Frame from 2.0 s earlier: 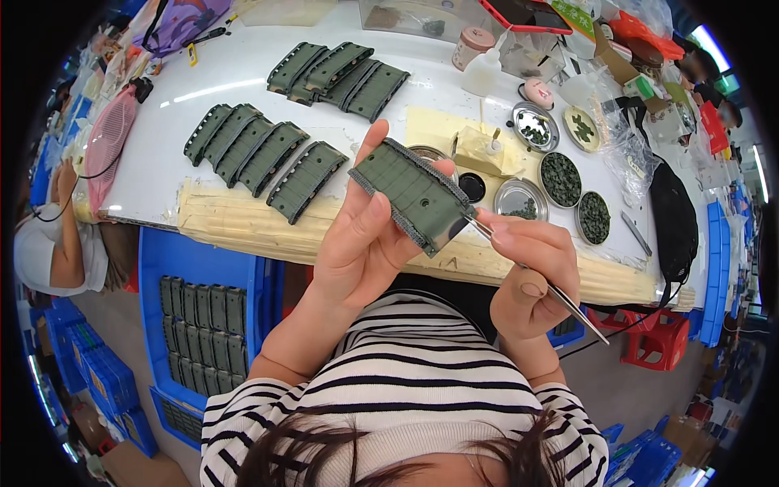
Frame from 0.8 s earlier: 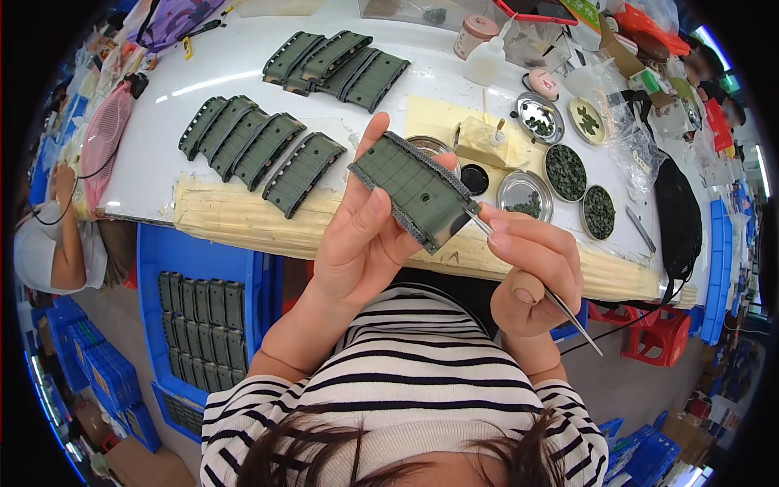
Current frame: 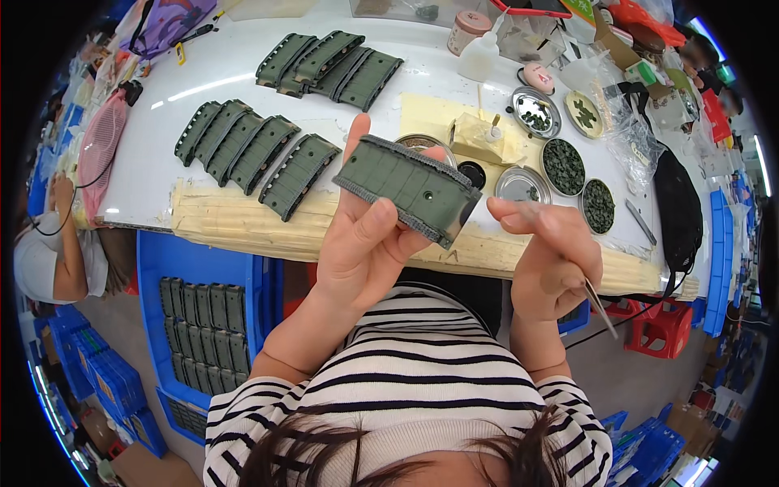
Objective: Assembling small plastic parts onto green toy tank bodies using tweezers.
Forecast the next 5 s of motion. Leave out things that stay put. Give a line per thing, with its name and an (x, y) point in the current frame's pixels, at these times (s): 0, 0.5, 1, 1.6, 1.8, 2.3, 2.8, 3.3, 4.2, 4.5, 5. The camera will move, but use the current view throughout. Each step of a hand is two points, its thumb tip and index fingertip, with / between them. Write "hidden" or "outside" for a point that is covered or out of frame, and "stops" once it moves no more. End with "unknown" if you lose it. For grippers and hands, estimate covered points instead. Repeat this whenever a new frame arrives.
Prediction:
green camouflage toy tank body: (407, 190) (461, 294) (454, 250) (434, 225) (438, 229) (446, 240) (446, 242) (446, 242) (446, 240) (446, 243) (451, 247)
metal tweezers: (573, 270) (535, 278) (578, 172) (597, 183) (601, 214) (558, 248) (560, 241) (558, 242) (524, 271) (536, 263) (530, 265)
left hand: (383, 196)/(370, 124) (410, 275)/(463, 242) (448, 261)/(457, 221) (437, 239)/(432, 200) (441, 244)/(438, 200) (442, 257)/(439, 214) (440, 260)/(437, 220) (440, 260)/(437, 220) (443, 262)/(433, 223) (437, 260)/(428, 226) (444, 264)/(433, 226)
right hand: (532, 276)/(520, 221) (482, 328)/(520, 287) (568, 161)/(572, 160) (575, 168)/(587, 176) (565, 185)/(571, 177) (502, 214)/(503, 198) (501, 217)/(501, 202) (496, 222)/(499, 204) (484, 225)/(486, 205) (488, 224)/(485, 207) (493, 218)/(492, 210)

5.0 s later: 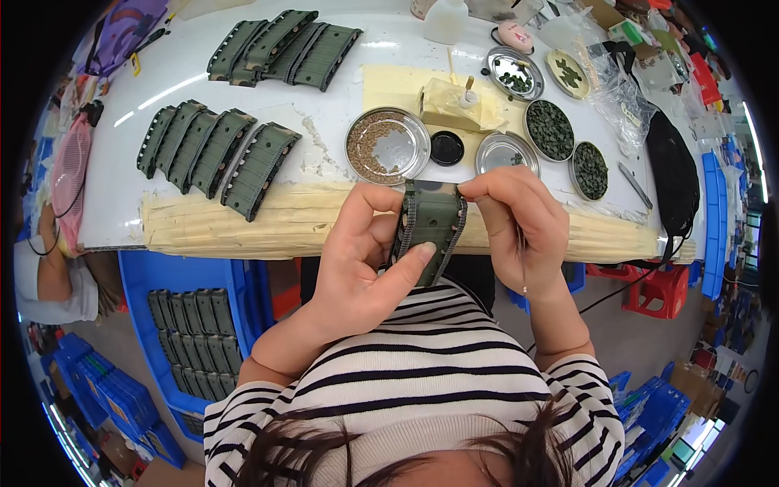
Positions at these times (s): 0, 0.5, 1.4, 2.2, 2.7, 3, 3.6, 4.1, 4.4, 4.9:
green camouflage toy tank body: (430, 229) (426, 233) (421, 222) (417, 218) (421, 226) (414, 223) (403, 208) (409, 218) stops
metal tweezers: (521, 243) (525, 241) (616, 180) (621, 185) (545, 227) (532, 212) (535, 233) (530, 234) (524, 230) (489, 256)
left hand: (424, 248)/(408, 208) (420, 246)/(407, 207) (424, 232)/(418, 184) (418, 233)/(412, 180) (423, 246)/(410, 189) (413, 245)/(403, 190) (401, 222)/(382, 162) (412, 235)/(380, 151) (408, 240)/(392, 158) (406, 239)/(411, 168)
right hand: (475, 193)/(473, 184) (472, 198)/(472, 184) (598, 167)/(604, 163) (603, 170)/(606, 163) (471, 205)/(474, 186) (463, 195)/(464, 181) (473, 200)/(470, 181) (459, 201)/(460, 181) (451, 196)/(461, 183) (448, 193)/(452, 177)

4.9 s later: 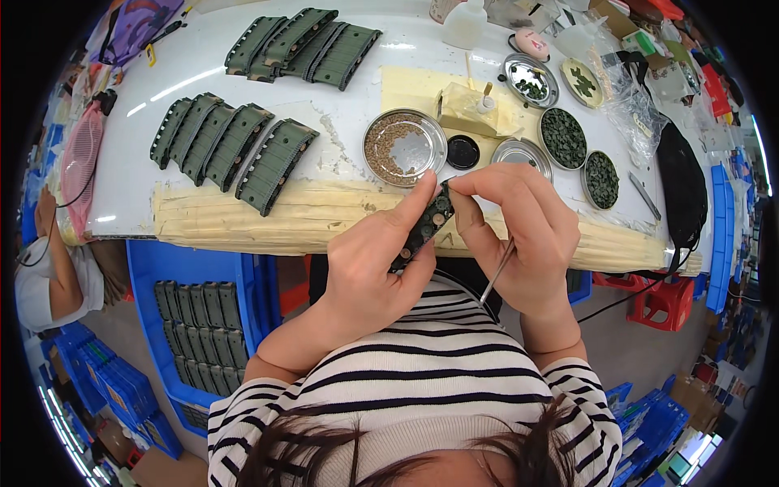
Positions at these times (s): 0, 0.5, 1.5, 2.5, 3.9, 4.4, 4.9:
green camouflage toy tank body: (425, 225) (426, 222) (423, 198) hidden (415, 213) (414, 210) (372, 204)
metal tweezers: (503, 261) (502, 272) (521, 120) (567, 205) (571, 208) (551, 204) (562, 133)
glue needle with wooden handle: (488, 90) (488, 90) (489, 86) (497, 152) (503, 155) (484, 155) (519, 85)
left hand: (420, 240)/(428, 171) (419, 240)/(431, 170) (420, 218)/(432, 163) unknown
right hand: (464, 197)/(470, 182) (465, 205)/(462, 189) (514, 117)/(501, 88) (505, 153)/(495, 141) (519, 149)/(509, 138) (491, 154)/(482, 149) (533, 90)/(532, 79)

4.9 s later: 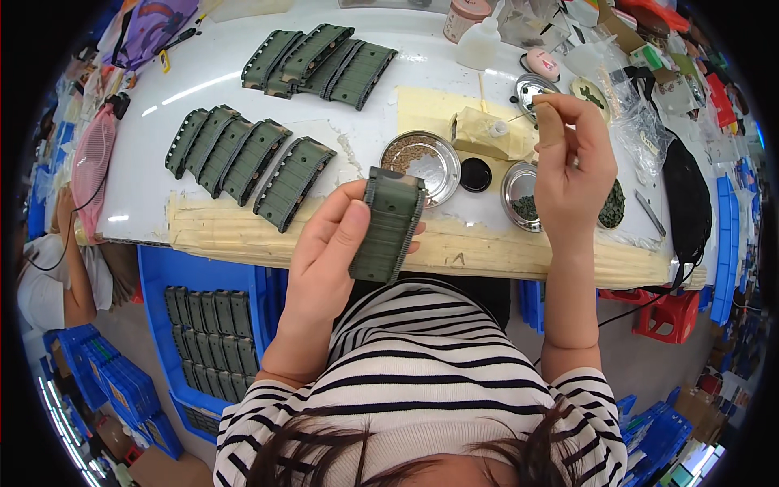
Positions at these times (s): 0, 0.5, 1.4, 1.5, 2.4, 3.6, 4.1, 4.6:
green camouflage toy tank body: (388, 225) (327, 202) (284, 179) stops
green camouflage toy tank body: (316, 54) (316, 54) (316, 46) (317, 39) (441, 276) (445, 247) (399, 224) (424, 230)
metal tweezers: (571, 158) (567, 185) (565, 238) (563, 237) (502, 284) (604, 237) (578, 213) (563, 215)
glue needle with wooden handle: (531, 111) (505, 118) stops
left hand: (358, 198)/(390, 182) (342, 223)/(320, 170) (320, 60)/(289, 55) (326, 67)/(293, 36) (431, 287)/(443, 240) (426, 265)/(425, 211) (353, 226)/(363, 189) (412, 220)/(399, 164)
right hand: (544, 115)/(543, 105) (522, 146)/(534, 115) (525, 198)/(530, 181) (516, 205)/(521, 182) (457, 299)/(465, 260) (657, 217)/(577, 208) (543, 208)/(539, 200) (531, 210)/(530, 203)

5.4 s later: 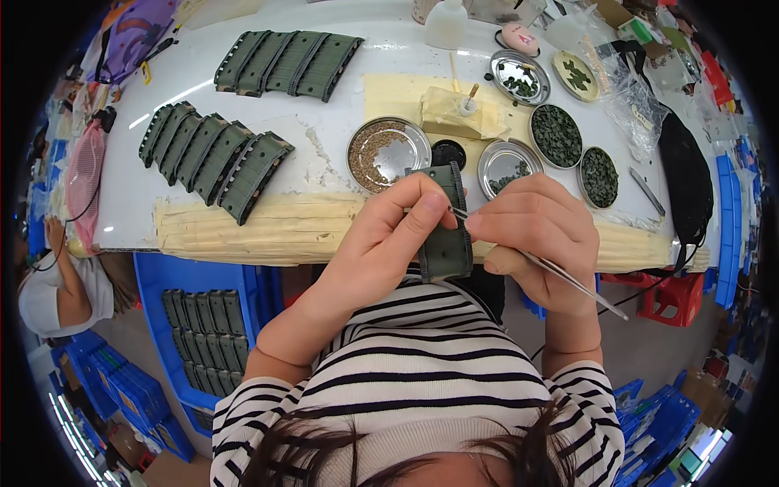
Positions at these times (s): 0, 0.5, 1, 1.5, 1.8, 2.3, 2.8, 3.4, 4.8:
green camouflage toy tank body: (441, 224) (432, 225) (430, 226) (431, 226) (431, 228) (351, 193) (340, 195) (355, 197) (349, 199)
metal tweezers: (539, 262) (522, 251) (510, 262) (508, 261) (513, 252) (523, 178) (531, 192) (511, 228) (499, 235)
left hand: (438, 195)/(446, 223) (411, 180)/(437, 208) (404, 177)/(440, 200) (408, 179)/(440, 201) (403, 182)/(440, 201) (354, 196)/(348, 140) (333, 185)/(336, 151) (350, 184)/(356, 154) (351, 185)/(350, 160)
right hand: (471, 272)/(477, 223) (464, 257)/(464, 211) (453, 259)/(449, 214) (452, 256)/(449, 215) (462, 240)/(458, 210) (484, 161)/(478, 161) (494, 173)/(484, 169) (462, 223)/(443, 207) (440, 225)/(433, 209)

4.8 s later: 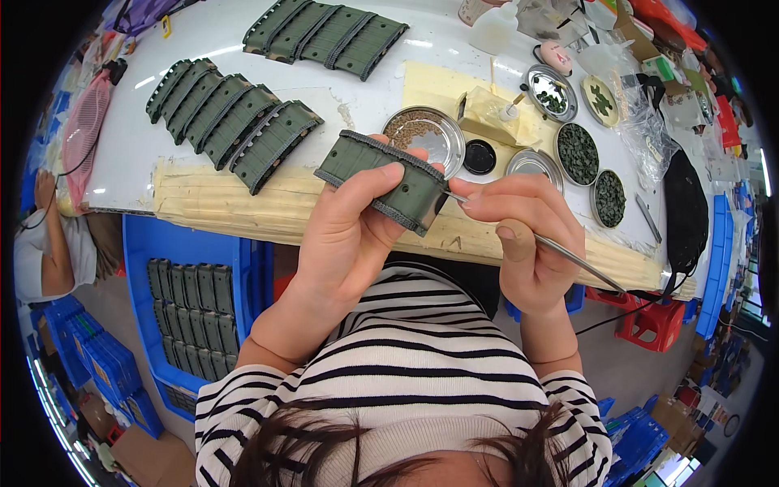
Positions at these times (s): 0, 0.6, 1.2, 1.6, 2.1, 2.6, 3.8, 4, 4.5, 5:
green camouflage toy tank body: (382, 181) (390, 185) (395, 185) (402, 183) (401, 185) (400, 185) (384, 152) (363, 127) (365, 107) (393, 138)
metal tweezers: (536, 239) (537, 267) (537, 278) (535, 276) (534, 275) (532, 270) (591, 259) (585, 254) (557, 265) (548, 239)
left hand: (390, 167)/(387, 143) (389, 173)/(399, 138) (391, 172)/(408, 141) (392, 170)/(410, 137) (391, 171)/(412, 139) (393, 172)/(410, 139) (344, 133)/(390, 101) (284, 109)/(363, 100) (296, 94)/(379, 95) (339, 118)/(366, 68)
right hand: (481, 221)/(475, 205) (477, 259)/(477, 228) (487, 287)/(475, 236) (495, 286)/(480, 233) (476, 273)/(480, 237) (477, 266)/(477, 228) (611, 303)/(548, 224) (602, 286)/(542, 217) (517, 292)/(508, 221) (496, 219)/(493, 186)

